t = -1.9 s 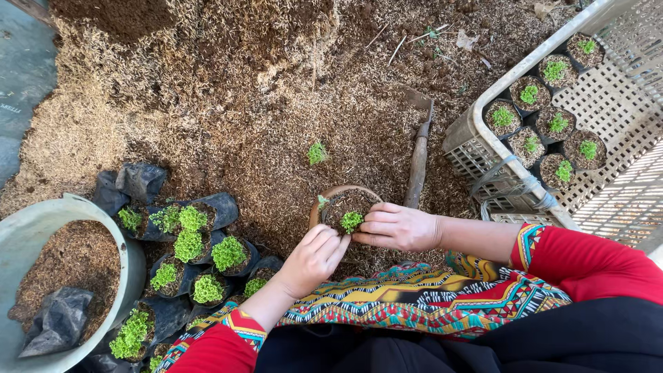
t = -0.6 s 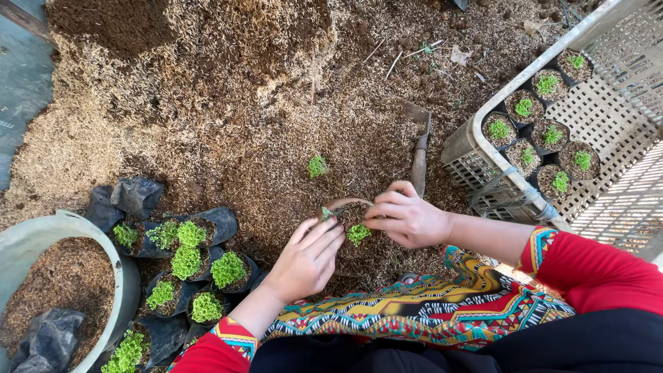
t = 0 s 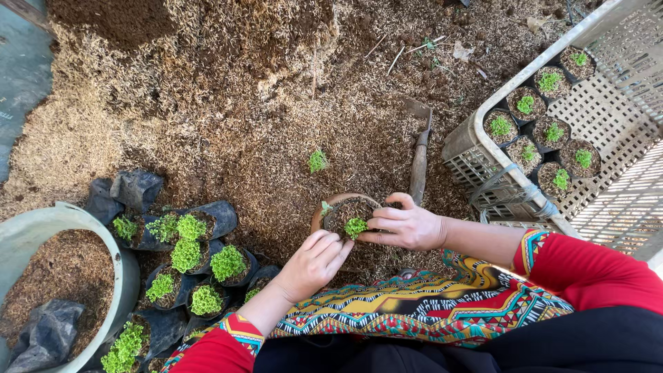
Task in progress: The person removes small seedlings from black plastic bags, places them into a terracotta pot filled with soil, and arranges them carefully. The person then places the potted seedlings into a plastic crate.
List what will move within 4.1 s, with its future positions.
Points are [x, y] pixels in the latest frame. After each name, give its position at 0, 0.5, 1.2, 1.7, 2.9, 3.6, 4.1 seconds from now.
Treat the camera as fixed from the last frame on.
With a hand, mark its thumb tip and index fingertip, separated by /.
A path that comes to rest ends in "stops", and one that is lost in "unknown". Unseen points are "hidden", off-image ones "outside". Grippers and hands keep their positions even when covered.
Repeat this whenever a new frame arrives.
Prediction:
left hand: [338, 261]/[352, 240] [336, 254]/[347, 241] [338, 210]/[341, 201] [328, 218]/[331, 210] [335, 235]/[336, 211] [342, 260]/[353, 244] [343, 256]/[347, 244]
right hand: [387, 241]/[360, 237] [381, 243]/[358, 239] [355, 212]/[350, 201] [366, 222]/[349, 211] [388, 174]/[370, 168] [388, 246]/[370, 236] [382, 243]/[365, 235]

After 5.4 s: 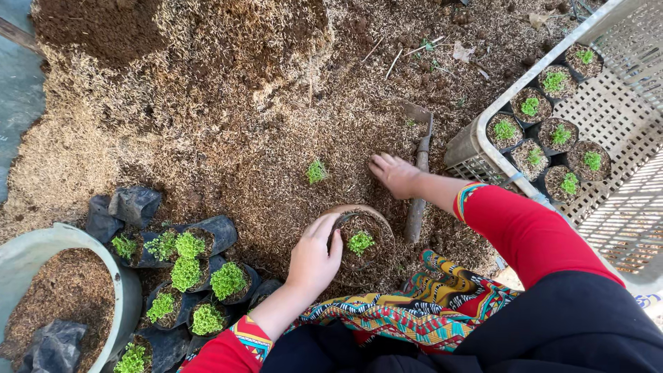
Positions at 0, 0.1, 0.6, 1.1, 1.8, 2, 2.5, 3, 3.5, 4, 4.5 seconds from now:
left hand: [336, 232]/[337, 217] [337, 230]/[342, 210] [336, 246]/[351, 228] [334, 233]/[342, 223] [321, 239]/[331, 205] [321, 247]/[334, 205] [376, 320]/[361, 265] [344, 255]/[334, 215] [366, 293]/[355, 256] [338, 276]/[352, 258] [339, 272]/[350, 253]
right hand: [398, 180]/[369, 161] [396, 197]/[372, 175] [396, 218]/[377, 198] [400, 201]/[391, 187] [355, 236]/[339, 228] [348, 245]/[332, 246] [389, 269]/[371, 258] [364, 237]/[347, 234] [400, 264]/[374, 254] [389, 263]/[361, 258] [387, 265]/[358, 252]

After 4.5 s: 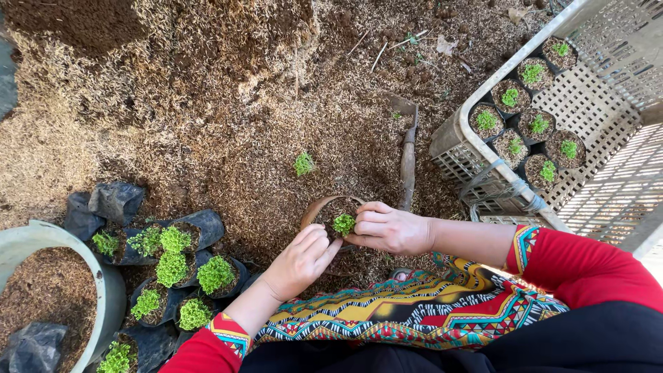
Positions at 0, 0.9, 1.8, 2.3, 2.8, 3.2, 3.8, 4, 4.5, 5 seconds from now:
black polybag with soil and green seedling: [341, 220] [345, 226] [350, 225] [350, 225] [344, 235] [347, 232] [345, 231] [348, 229] [353, 233] [351, 227]
left hand: [328, 258]/[339, 239] [332, 210]/[334, 202] [329, 231]/[352, 213] [332, 231]/[346, 216] [306, 215]/[322, 196] [312, 234]/[317, 195] [365, 315]/[350, 258] [358, 298]/[338, 243] [362, 286]/[335, 233] [358, 292]/[338, 235]
right hand: [376, 250]/[347, 238] [343, 213]/[337, 203] [327, 151]/[310, 130] [369, 145]/[366, 133] [347, 210]/[331, 201] [341, 230]/[322, 238] [391, 265]/[365, 258] [384, 240]/[366, 233] [376, 230]/[359, 224] [381, 241]/[368, 233]

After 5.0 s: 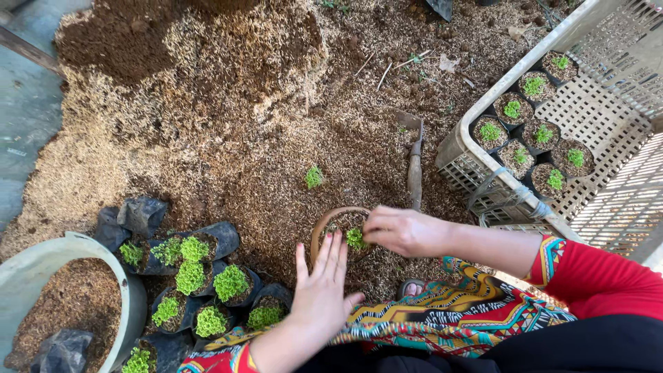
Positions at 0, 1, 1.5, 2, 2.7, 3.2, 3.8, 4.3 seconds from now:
black polybag with soil and green seedling: [351, 233] [354, 231] [400, 207] [629, 181] [560, 220] [550, 221] hidden hidden
small black plastic polybag: [143, 216] [143, 216] [143, 216] [143, 216] [143, 216] [143, 216] [143, 216] [126, 217]
left hand: [360, 298]/[341, 243] [337, 221]/[338, 210] [347, 214]/[358, 203] [345, 240]/[348, 237] [351, 238]/[356, 231] [279, 206]/[278, 205] [150, 204]/[148, 207] [148, 236]/[150, 228]
right hand: [380, 247]/[368, 239] [355, 218]/[348, 203] [404, 186]/[403, 193] [637, 162]/[634, 154] [549, 204]/[543, 202] [575, 195]/[590, 195] [335, 226]/[310, 210] [346, 228]/[335, 222]

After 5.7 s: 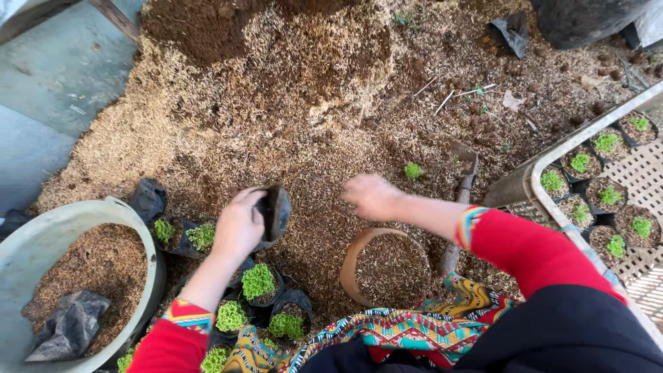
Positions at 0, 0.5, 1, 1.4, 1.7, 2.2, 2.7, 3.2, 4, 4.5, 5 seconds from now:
small black plastic polybag: [273, 213] [301, 232] [320, 211] [326, 212] [330, 212] stops
left hand: [253, 210]/[263, 194] [283, 230]/[296, 213] [305, 208]/[314, 187] [313, 213]/[319, 187] [317, 213]/[323, 186] [320, 216]/[320, 190] [336, 222]/[327, 199] [322, 224]/[321, 199] [348, 221]/[344, 219] [309, 213]/[318, 197] [313, 224]/[316, 197]
right hand: [357, 209]/[355, 201] [334, 188]/[325, 163] [354, 182]/[348, 168] [352, 139]/[359, 127] [347, 188]/[344, 162] [363, 204]/[353, 194] [320, 201]/[321, 186] [356, 222]/[356, 219] [369, 223]/[363, 202] [358, 192]/[366, 190] [356, 176]/[355, 177]

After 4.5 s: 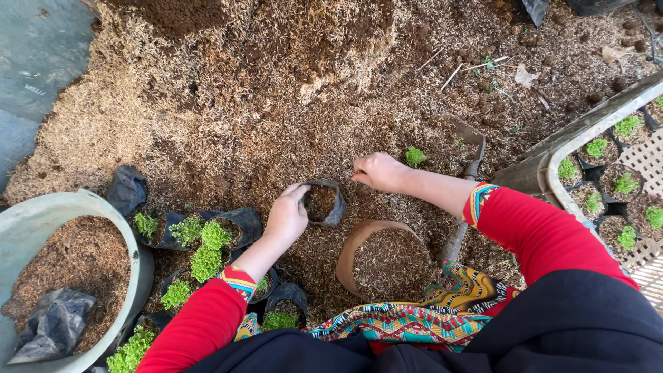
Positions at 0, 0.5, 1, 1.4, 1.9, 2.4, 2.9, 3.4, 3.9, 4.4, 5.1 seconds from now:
left hand: [300, 202]/[309, 185] [303, 215]/[307, 186] [306, 218]/[309, 182] [305, 215]/[310, 183] [312, 213]/[311, 177] [305, 221]/[308, 199] [330, 222]/[324, 217] [297, 215]/[313, 189] [300, 219]/[301, 216] [308, 217]/[310, 199] [303, 211]/[314, 197]
right hand: [353, 177]/[361, 174] [350, 160]/[349, 161] [349, 191]/[348, 163] [362, 219]/[352, 193] [315, 193]/[313, 183] [338, 175]/[334, 186] [345, 188]/[328, 174] [367, 203]/[359, 193] [325, 215]/[308, 191] [352, 187]/[337, 198] [362, 224]/[360, 193]

